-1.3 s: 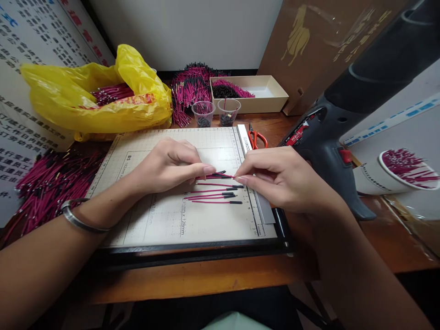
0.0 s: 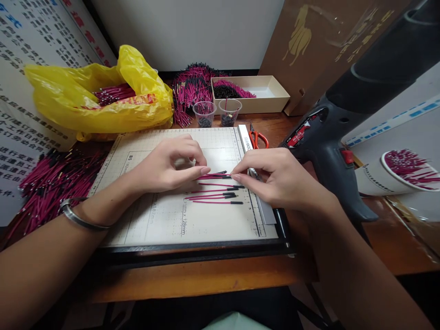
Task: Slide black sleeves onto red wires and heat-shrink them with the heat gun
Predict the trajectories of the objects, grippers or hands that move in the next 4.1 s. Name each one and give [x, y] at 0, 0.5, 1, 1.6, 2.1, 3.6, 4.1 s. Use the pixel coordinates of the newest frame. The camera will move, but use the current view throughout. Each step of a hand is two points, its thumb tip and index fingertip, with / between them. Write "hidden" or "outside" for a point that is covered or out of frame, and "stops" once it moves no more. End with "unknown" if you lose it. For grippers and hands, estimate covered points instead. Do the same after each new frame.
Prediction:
bunch of red wires with black sleeves: [215, 189] [215, 189] [216, 187] [216, 187] [216, 187] [222, 187] [232, 186]
left hand: [209, 169]/[202, 177] [204, 169]/[201, 174] [204, 173]/[205, 179] [211, 168]/[207, 173] [209, 170]/[208, 173] [216, 197]/[219, 164] [250, 207]/[240, 175]
right hand: [234, 174]/[233, 181] [230, 177]/[226, 182] [228, 179]/[229, 182] [234, 174]/[231, 178] [235, 175]/[234, 180] [242, 174]/[238, 177] [246, 155]/[239, 159]

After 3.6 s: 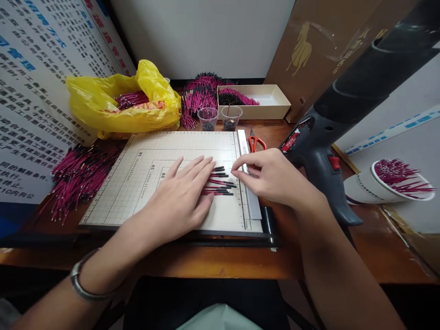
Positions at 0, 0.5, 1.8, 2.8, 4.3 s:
bunch of red wires with black sleeves: [214, 182] [223, 182] stops
left hand: [210, 192]/[216, 164] [239, 202]/[235, 174] [245, 212]/[240, 186] [259, 220]/[246, 186] [243, 214]/[233, 182]
right hand: [235, 173]/[232, 176] [241, 157]/[235, 160] [238, 164]/[234, 168] [236, 163]/[234, 168] [239, 181]/[236, 186]

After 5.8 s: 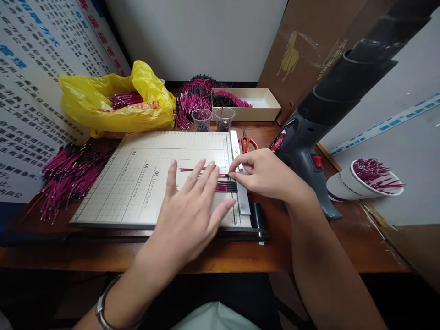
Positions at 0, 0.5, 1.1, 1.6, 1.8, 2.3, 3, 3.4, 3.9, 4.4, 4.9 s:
left hand: [232, 199]/[219, 169] [235, 192]/[225, 170] [245, 193]/[232, 166] [232, 195]/[223, 172] [234, 197]/[224, 173] [241, 205]/[230, 176] [252, 219]/[229, 176] [245, 215]/[230, 176] [251, 223]/[230, 175] [257, 233]/[230, 174] [261, 234]/[229, 175]
right hand: [233, 173]/[229, 177] [236, 168]/[232, 172] [235, 165]/[230, 168] [233, 170]/[229, 173] [233, 171]/[230, 174] [232, 171]/[229, 175] [232, 169]/[231, 176] [232, 169]/[232, 177] [232, 168]/[236, 178] [238, 138]/[233, 177] [230, 155]/[233, 177]

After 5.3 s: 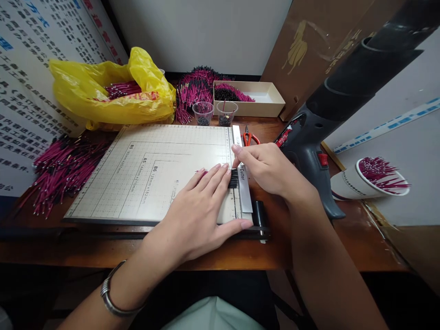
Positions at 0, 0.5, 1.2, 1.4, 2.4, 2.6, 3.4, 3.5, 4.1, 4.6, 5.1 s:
bunch of red wires with black sleeves: [218, 178] [200, 167] [205, 166] [206, 165] [205, 165] [205, 165] [201, 167] stops
left hand: [255, 223]/[230, 171] [222, 200]/[208, 159] [227, 196]/[214, 159] [215, 189]/[215, 161] [215, 188]/[218, 161] [216, 185]/[214, 154] [214, 148]/[209, 154] [211, 152]/[207, 157] [216, 156]/[214, 161] stops
right hand: [230, 146]/[237, 173] [230, 145]/[236, 170] [221, 166]/[218, 150] [199, 187]/[215, 154] [177, 192]/[207, 154] [205, 173]/[222, 143] [221, 157]/[228, 130] [221, 158]/[226, 131] stops

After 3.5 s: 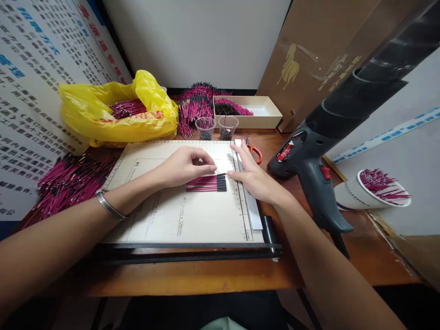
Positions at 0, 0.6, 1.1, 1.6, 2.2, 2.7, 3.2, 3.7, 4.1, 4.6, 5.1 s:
red wire with black sleeve: hidden hidden hidden hidden hidden hidden [212, 191] [212, 190] [211, 203] [211, 211] [211, 211]
left hand: [217, 169]/[212, 173] [222, 172]/[219, 176] [223, 172]/[220, 176] [222, 171]/[220, 175] [216, 187]/[213, 191] [218, 188]/[217, 193] [218, 189]/[215, 195] [218, 189]/[216, 195] [220, 200]/[216, 206] [219, 209]/[216, 212] [218, 208]/[215, 213]
right hand: [226, 173]/[228, 146] [227, 173]/[228, 147] [226, 173]/[226, 149] [225, 172]/[226, 148] [228, 191]/[233, 152] [227, 190]/[231, 154] [228, 191]/[230, 155] [227, 191]/[230, 156] [233, 202]/[231, 158] [229, 209]/[231, 162] [228, 210]/[228, 162]

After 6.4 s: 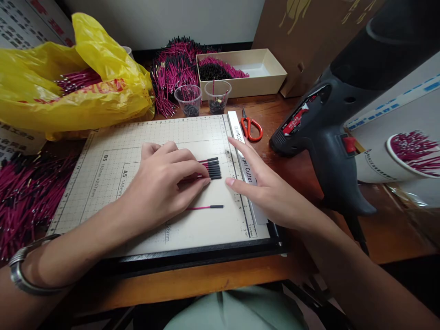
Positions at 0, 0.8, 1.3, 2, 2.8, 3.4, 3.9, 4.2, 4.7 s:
left hand: [209, 177]/[206, 183] [211, 189]/[208, 194] [211, 190]/[208, 193] [211, 187]/[208, 191] [210, 177]/[206, 184] [210, 182]/[207, 188] [210, 183]/[208, 190] [209, 184]/[208, 190] [208, 173]/[205, 179]
right hand: [226, 178]/[226, 138] [224, 188]/[222, 140] [225, 188]/[220, 140] [226, 179]/[223, 136] [224, 176]/[220, 133] [223, 183]/[218, 137] [223, 183]/[218, 137] [223, 183]/[218, 136] [224, 171]/[219, 132]

